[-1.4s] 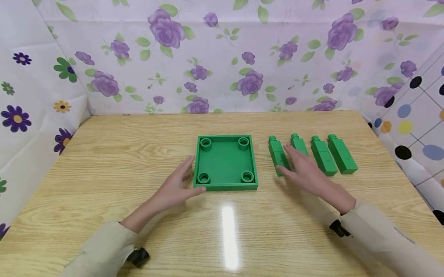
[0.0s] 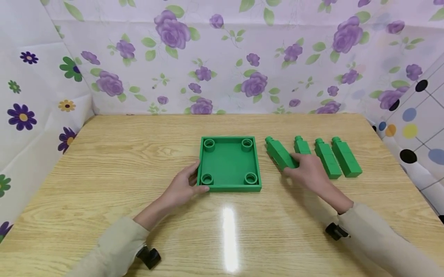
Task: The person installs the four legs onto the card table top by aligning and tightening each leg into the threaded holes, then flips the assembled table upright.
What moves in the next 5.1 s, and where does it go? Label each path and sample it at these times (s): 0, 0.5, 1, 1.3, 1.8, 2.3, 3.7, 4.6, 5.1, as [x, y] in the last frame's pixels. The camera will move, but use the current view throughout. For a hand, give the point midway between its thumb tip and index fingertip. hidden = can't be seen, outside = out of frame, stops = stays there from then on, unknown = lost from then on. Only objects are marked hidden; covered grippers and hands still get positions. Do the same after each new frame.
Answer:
green square table leg: [280, 155] [277, 142] [259, 129] [252, 125] [243, 123] [221, 122] [207, 133] stops
right hand: [284, 160] [282, 147] [268, 133] [262, 122] [246, 108] [217, 108] [204, 120] stops

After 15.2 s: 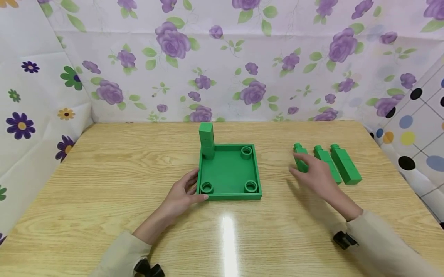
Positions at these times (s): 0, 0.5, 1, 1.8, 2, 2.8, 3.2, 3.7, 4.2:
green square table leg: [302, 162] [304, 163] [302, 163] [295, 153] [294, 148] [286, 137] [271, 130] [254, 132] [249, 138]
right hand: [288, 161] [300, 164] [300, 169] [300, 159] [298, 152] [289, 125] [272, 116] [249, 118] [242, 124]

